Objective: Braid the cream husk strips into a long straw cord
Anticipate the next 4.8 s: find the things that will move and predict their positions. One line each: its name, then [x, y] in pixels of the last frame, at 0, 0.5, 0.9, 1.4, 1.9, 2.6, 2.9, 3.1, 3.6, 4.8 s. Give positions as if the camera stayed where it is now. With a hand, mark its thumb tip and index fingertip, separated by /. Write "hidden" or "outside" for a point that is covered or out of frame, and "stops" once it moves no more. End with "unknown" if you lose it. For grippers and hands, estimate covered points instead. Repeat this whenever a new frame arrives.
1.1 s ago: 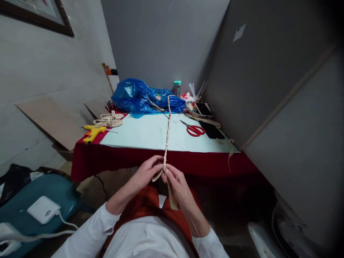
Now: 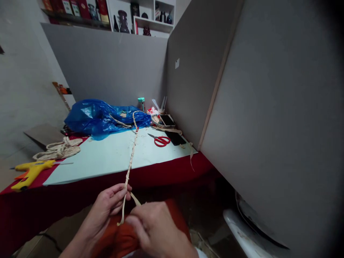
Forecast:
braided cream husk cord: [132, 156] [133, 153] [131, 153] [127, 154] [132, 148] [130, 138] [130, 132] [137, 129] [136, 120] [146, 132]
loose cream husk strip: [192, 153] [186, 145] [175, 149] [164, 160] [186, 151] [170, 151] hidden hidden hidden hidden
left hand: [130, 190]/[132, 189] [132, 186]/[135, 188] [130, 181]/[132, 181] [125, 179]/[127, 178] [132, 174]/[135, 179] [128, 156]/[129, 164] [120, 148]/[120, 157] [124, 145]/[121, 154] [118, 119]/[119, 123] [141, 128]/[142, 130]
right hand: [133, 215]/[136, 221] [192, 150]/[190, 148] [174, 152]/[169, 155] [169, 163]/[164, 165] [195, 141]/[190, 145] [156, 136]/[156, 137] [150, 132]/[149, 134] [139, 130]/[142, 131] [140, 132]/[139, 132] [140, 124]/[140, 124]

